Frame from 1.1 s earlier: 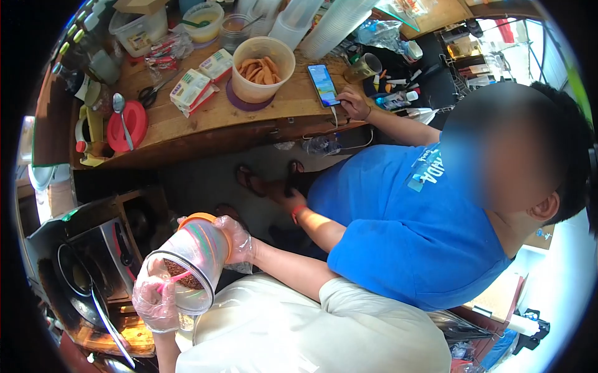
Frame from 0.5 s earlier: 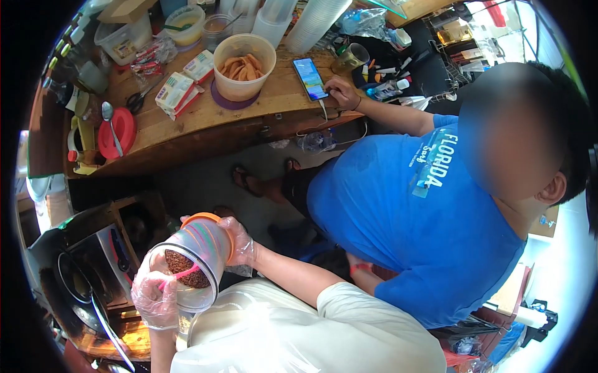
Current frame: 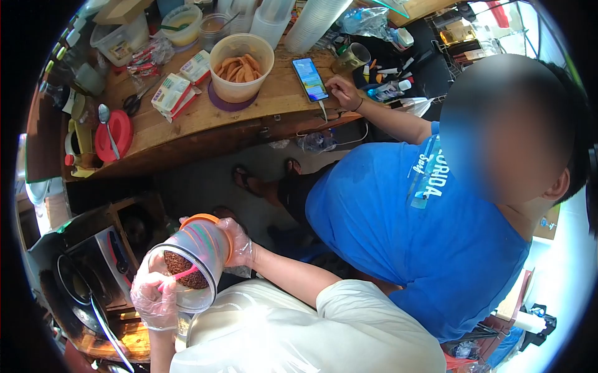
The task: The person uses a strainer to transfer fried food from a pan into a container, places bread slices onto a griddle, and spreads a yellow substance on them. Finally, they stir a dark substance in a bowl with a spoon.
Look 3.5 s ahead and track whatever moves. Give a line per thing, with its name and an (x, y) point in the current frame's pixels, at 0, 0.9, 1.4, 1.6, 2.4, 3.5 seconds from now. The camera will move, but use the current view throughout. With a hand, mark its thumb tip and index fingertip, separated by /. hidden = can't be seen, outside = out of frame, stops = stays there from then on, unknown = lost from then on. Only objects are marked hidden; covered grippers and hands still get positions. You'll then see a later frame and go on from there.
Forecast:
clear plastic jar of chocolate sprinkles: (189, 263) (177, 268) (159, 304) (159, 341) outside outside
pink plastic spoon: (181, 274) (168, 279) (152, 328) (155, 363) outside outside
orange jar lid: (206, 226) (192, 230) (165, 265) (160, 307) outside outside
left hand: (173, 282)/(166, 280) (162, 287)/(154, 288) (147, 337)/(143, 339) (153, 370)/(154, 372) outside outside
right hand: (219, 223)/(186, 224) (201, 224)/(171, 229) (152, 245)/(140, 273) (139, 288)/(142, 321) outside outside

